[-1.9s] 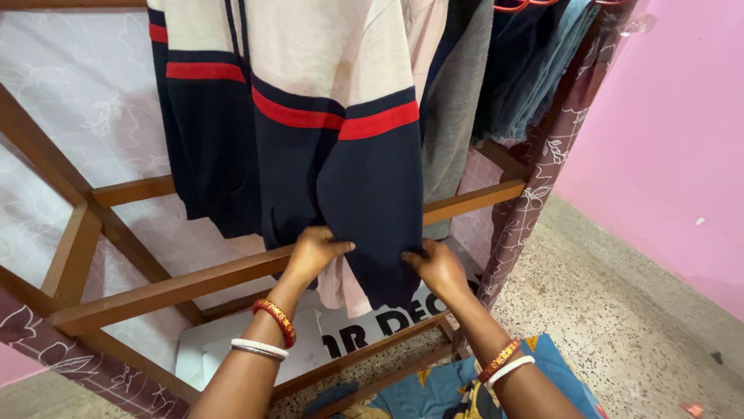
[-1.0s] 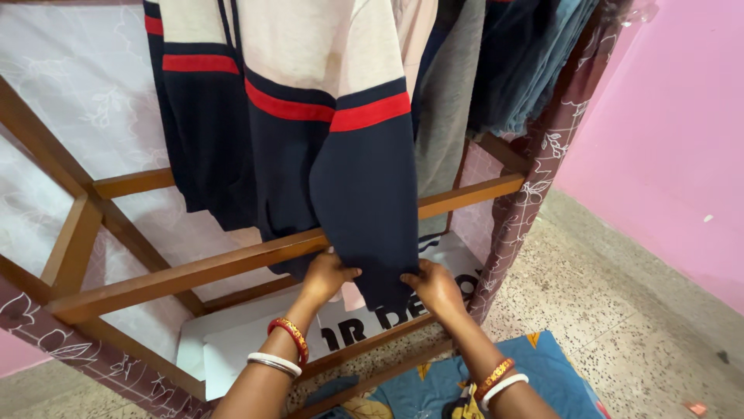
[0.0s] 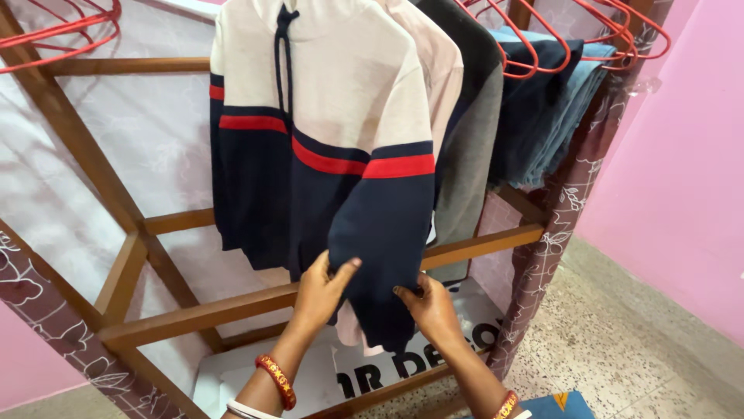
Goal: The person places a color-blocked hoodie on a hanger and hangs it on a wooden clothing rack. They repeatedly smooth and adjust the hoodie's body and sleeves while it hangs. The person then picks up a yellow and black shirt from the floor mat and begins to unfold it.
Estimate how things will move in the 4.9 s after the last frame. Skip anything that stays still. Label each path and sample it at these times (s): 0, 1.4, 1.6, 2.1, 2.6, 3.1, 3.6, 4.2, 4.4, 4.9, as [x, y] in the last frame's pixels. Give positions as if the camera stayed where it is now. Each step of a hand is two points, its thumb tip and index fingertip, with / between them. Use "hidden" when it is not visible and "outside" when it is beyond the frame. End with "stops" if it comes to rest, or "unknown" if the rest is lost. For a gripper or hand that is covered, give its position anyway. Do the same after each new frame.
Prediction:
cream, red and navy hoodie on hanger: [325, 151] [307, 149] [307, 146] [305, 147] [310, 146] [310, 148] [308, 147] [306, 146] [306, 149] [308, 157]
left hand: [353, 262]/[347, 259] [312, 224]/[319, 214] [303, 214]/[310, 210] [280, 203]/[285, 194] [300, 245]/[299, 241] [304, 253]/[304, 246] [300, 251]/[304, 245] [317, 248]/[293, 223] [313, 235]/[299, 219] [247, 207]/[244, 206]
right hand: [397, 288]/[399, 282] [355, 249]/[362, 233] [345, 263]/[353, 253] [338, 247]/[350, 248] [345, 265]/[351, 253] [362, 259]/[367, 245] [362, 266]/[371, 263] [382, 235]/[413, 203] [346, 248]/[375, 204] [335, 252]/[356, 208]

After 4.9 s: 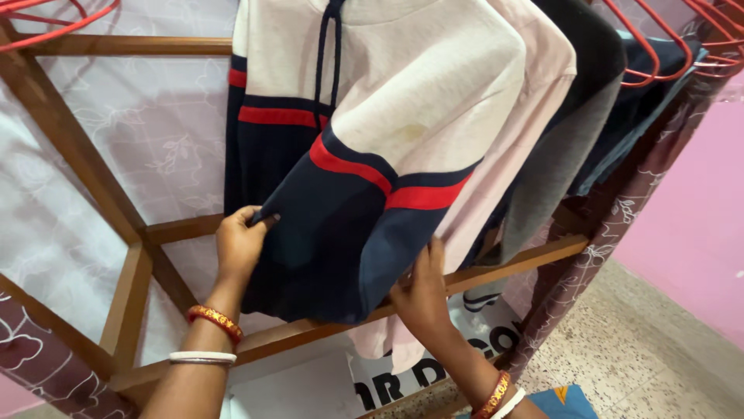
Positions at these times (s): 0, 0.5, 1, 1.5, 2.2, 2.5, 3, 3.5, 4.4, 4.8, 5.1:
cream, red and navy hoodie on hanger: [355, 163] [352, 165] [350, 161] [358, 148] [378, 150] [380, 154] [375, 152] [368, 142] [346, 132] [338, 133] [347, 132]
left hand: [277, 216]/[271, 213] [289, 223]/[282, 219] [323, 255]/[314, 225] [379, 184]/[346, 142] [387, 82]/[377, 59] outside outside outside outside outside outside
right hand: [385, 277]/[412, 228] [396, 250]/[416, 225] [401, 266]/[421, 253] [468, 199]/[506, 167] [531, 89]/[547, 68] outside outside/[485, 3] outside outside [523, 5]/[530, 5] [521, 26]/[529, 27]

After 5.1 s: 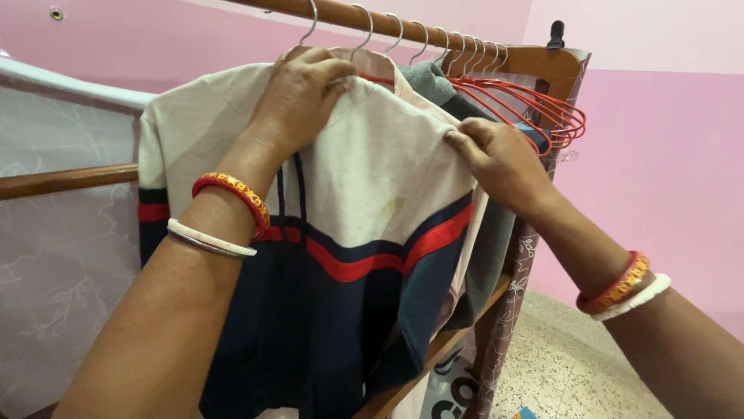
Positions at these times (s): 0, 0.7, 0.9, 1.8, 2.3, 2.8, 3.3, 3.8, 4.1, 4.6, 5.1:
cream, red and navy hoodie on hanger: [320, 247] [309, 247] [311, 249] [312, 246] [313, 246] [301, 245] [312, 245] [314, 254] [324, 251] [327, 253] [335, 251]
left hand: [346, 85]/[351, 69] [337, 106]/[340, 62] [316, 107]/[335, 71] [259, 299]/[250, 301] [256, 327]/[253, 314] [282, 156]/[271, 120] [297, 142]/[282, 127] [209, 116]/[162, 84] [238, 115]/[208, 85] [283, 71]/[278, 62] [263, 55]/[261, 64]
right hand: [450, 138]/[451, 135] [393, 158]/[399, 111] [375, 267]/[350, 218] [346, 338]/[325, 304] [324, 326]/[295, 290] [326, 265]/[318, 242] [358, 132]/[366, 78] [384, 109]/[361, 79] [400, 103]/[371, 73] [354, 67]/[356, 62] [332, 60]/[335, 59]

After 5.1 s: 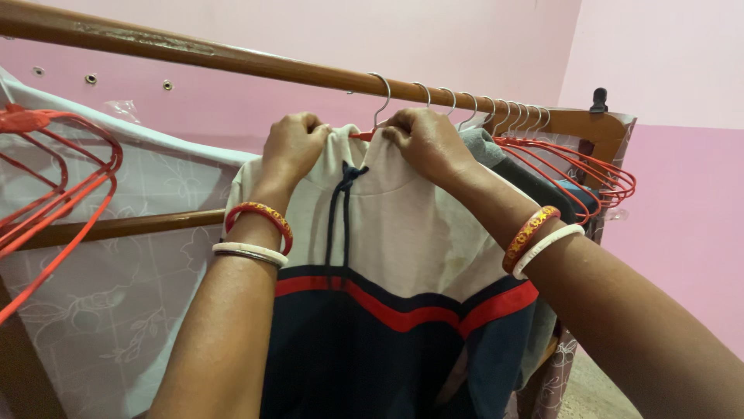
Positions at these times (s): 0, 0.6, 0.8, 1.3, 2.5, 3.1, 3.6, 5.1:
cream, red and navy hoodie on hanger: [374, 300] [361, 304] [352, 305] [356, 291] [368, 298] [370, 300] [341, 321] [373, 301]
pale pink shirt on hanger: [511, 189] [511, 189] [511, 189] [511, 189] [511, 189] [511, 189] [511, 189] [507, 261]
left hand: [326, 125]/[324, 131] [327, 146]/[333, 133] [238, 200]/[240, 194] [214, 334]/[201, 325] [259, 348]/[241, 343] [271, 369]/[260, 366] [269, 298]/[244, 274] [358, 127]/[334, 48]
right hand: [384, 130]/[386, 128] [387, 153]/[387, 135] [384, 242]/[383, 209] [263, 401]/[253, 373] [280, 407]/[270, 392] [362, 414]/[356, 380] [382, 344]/[378, 306] [450, 138]/[454, 138]

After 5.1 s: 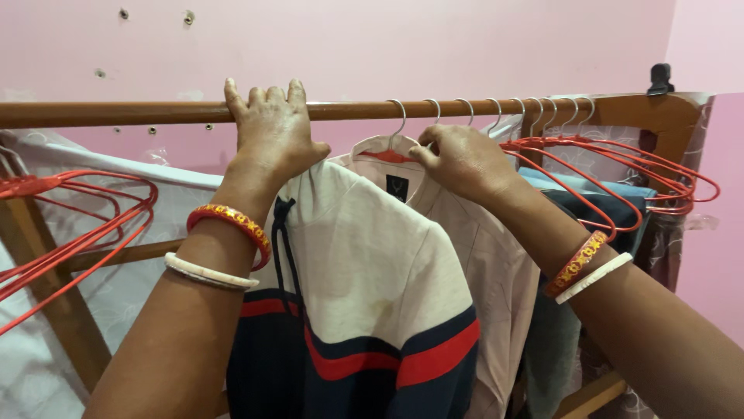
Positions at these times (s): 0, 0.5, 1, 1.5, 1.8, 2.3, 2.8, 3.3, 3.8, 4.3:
cream, red and navy hoodie on hanger: [349, 326] [344, 323] [348, 330] [345, 338] [349, 333] [346, 339] [343, 324] [334, 332] [318, 347] [300, 353]
pale pink shirt on hanger: [482, 285] [495, 292] [497, 303] [499, 292] [499, 292] [497, 300] [490, 300] [483, 335] stops
left hand: [324, 152]/[293, 82] [309, 141]/[299, 84] [317, 142]/[303, 96] [321, 136]/[299, 97] [318, 136]/[304, 106] [315, 138]/[304, 105] [302, 133]/[284, 87] [289, 138]/[283, 124] [276, 225]/[259, 195] [312, 215]/[278, 192]
right hand: [414, 153]/[427, 151] [391, 160]/[402, 133] [388, 154]/[388, 149] [448, 153]/[469, 142] [437, 160]/[439, 143] [382, 172]/[389, 171] [354, 195]/[357, 177] [369, 190]/[364, 165] [377, 212]/[388, 190] [436, 282]/[435, 270]

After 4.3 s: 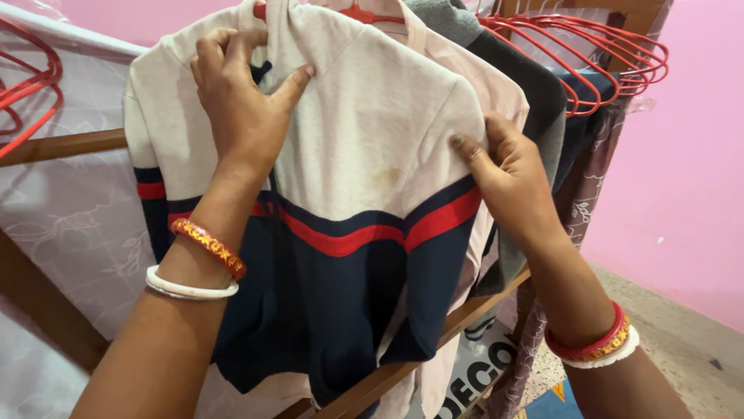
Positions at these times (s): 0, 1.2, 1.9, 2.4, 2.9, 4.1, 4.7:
cream, red and navy hoodie on hanger: [314, 221] [357, 202] [421, 181] [440, 188] [428, 189] [455, 184] [439, 190]
pale pink shirt on hanger: [479, 227] [479, 227] [501, 166] [499, 178] [492, 184] [511, 177] [518, 178]
grey and black hoodie on hanger: [537, 122] [555, 164] [562, 150] [547, 159] [526, 167] [549, 166] [572, 178]
left hand: [305, 75]/[263, 41] [383, 57]/[372, 21] [519, 79]/[479, 90] [483, 77]/[501, 27] [462, 73]/[502, 52] [509, 67]/[523, 38] [491, 82]/[494, 41]
right hand: [457, 140]/[452, 131] [532, 136]/[543, 117] [557, 89]/[566, 65] [538, 90]/[534, 74] [547, 50]/[558, 17] [569, 51]/[562, 22] [562, 97]/[567, 51]

